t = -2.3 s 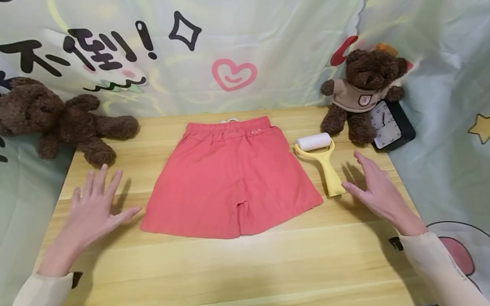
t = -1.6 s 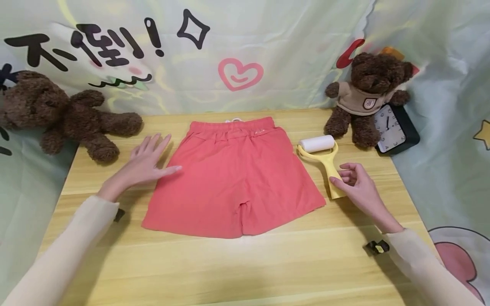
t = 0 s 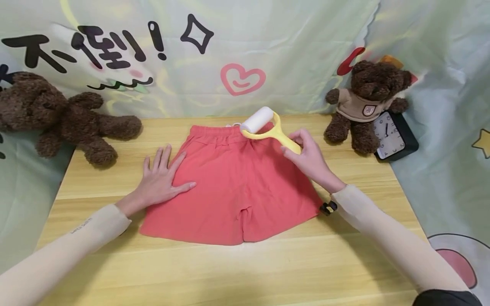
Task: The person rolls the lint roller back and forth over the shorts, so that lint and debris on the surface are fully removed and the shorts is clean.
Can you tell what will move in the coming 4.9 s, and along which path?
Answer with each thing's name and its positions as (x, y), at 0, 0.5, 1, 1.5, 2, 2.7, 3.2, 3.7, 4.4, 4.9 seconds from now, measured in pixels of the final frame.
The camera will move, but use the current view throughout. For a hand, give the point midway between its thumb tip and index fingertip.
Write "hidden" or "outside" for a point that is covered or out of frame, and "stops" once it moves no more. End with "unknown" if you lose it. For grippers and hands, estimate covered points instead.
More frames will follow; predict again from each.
yellow lint roller with white roll: (271, 133) (236, 130) (213, 134) (204, 137) (207, 137) (228, 135) (247, 134) (267, 133) (290, 134) (299, 134)
right hand: (289, 144) (253, 137) (229, 139) (218, 142) (223, 143) (240, 139) (262, 138) (283, 136) (307, 136) (317, 136)

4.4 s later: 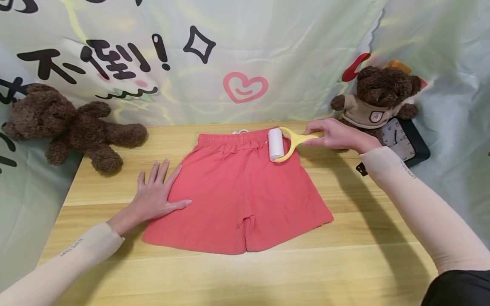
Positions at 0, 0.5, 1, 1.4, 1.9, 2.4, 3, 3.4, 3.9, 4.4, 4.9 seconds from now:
yellow lint roller with white roll: (293, 140) (303, 140) (323, 139) (322, 135) (289, 144) (247, 153) (206, 165) (191, 171) (191, 173) (201, 173) (220, 172)
right hand: (311, 142) (322, 143) (339, 143) (339, 141) (307, 151) (265, 161) (223, 173) (206, 177) (204, 177) (216, 177) (236, 176)

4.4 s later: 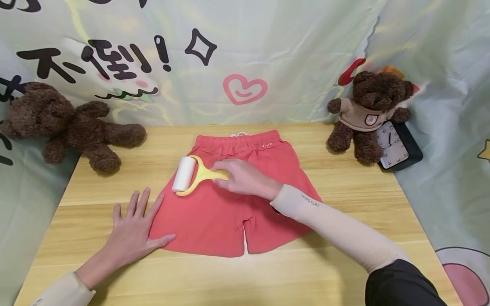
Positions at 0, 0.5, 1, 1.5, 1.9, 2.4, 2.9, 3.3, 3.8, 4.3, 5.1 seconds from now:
yellow lint roller with white roll: (201, 173) (219, 173) (236, 172) (249, 170) (261, 168) (274, 167) (286, 164) (298, 163) (307, 162) (319, 162) (346, 163)
right hand: (215, 178) (235, 176) (251, 174) (265, 170) (276, 169) (290, 167) (302, 166) (314, 165) (325, 165) (337, 164) (367, 165)

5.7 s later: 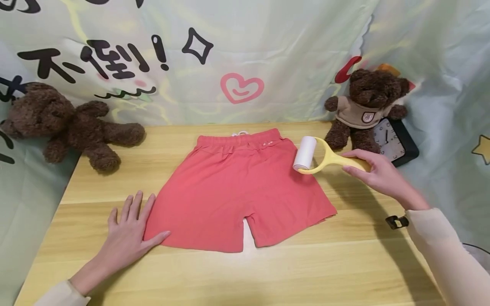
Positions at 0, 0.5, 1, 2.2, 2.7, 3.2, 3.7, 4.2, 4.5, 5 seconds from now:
yellow lint roller with white roll: (328, 158) (288, 165) (233, 174) (183, 190) (193, 190) (204, 188) (213, 186) (233, 185) (246, 184) (259, 182)
left hand: (164, 215) (165, 219) (162, 220) (152, 216) (154, 217) (161, 219) stops
right hand: (346, 163) (306, 170) (250, 181) (198, 194) (209, 193) (220, 190) (231, 189) (251, 187) (264, 185) (277, 183)

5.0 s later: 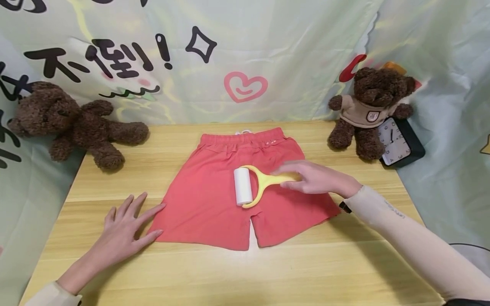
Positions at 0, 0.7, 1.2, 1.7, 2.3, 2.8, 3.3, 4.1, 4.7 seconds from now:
yellow lint roller with white roll: (263, 181) (284, 179) (302, 177) (321, 176) (339, 176) (361, 170) (350, 158) (293, 172) (220, 202)
right hand: (281, 183) (303, 179) (321, 178) (341, 177) (362, 178) (385, 172) (374, 165) (313, 179) (239, 209)

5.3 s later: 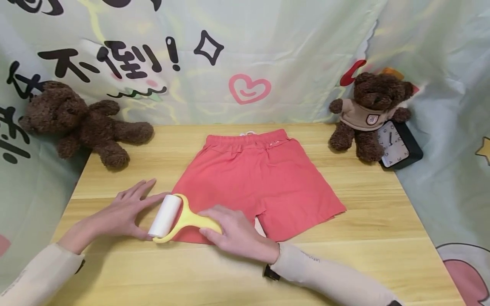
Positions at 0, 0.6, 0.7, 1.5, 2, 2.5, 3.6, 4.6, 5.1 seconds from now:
yellow lint roller with white roll: (186, 218) (179, 219) (180, 219) (195, 221) (196, 221) (203, 221) (244, 219) (285, 214) (302, 212)
left hand: (164, 216) (155, 214) (156, 214) (168, 209) (172, 212) stops
right hand: (202, 226) (193, 227) (195, 227) (211, 227) (213, 227) (219, 227) (262, 225) (303, 217) (321, 216)

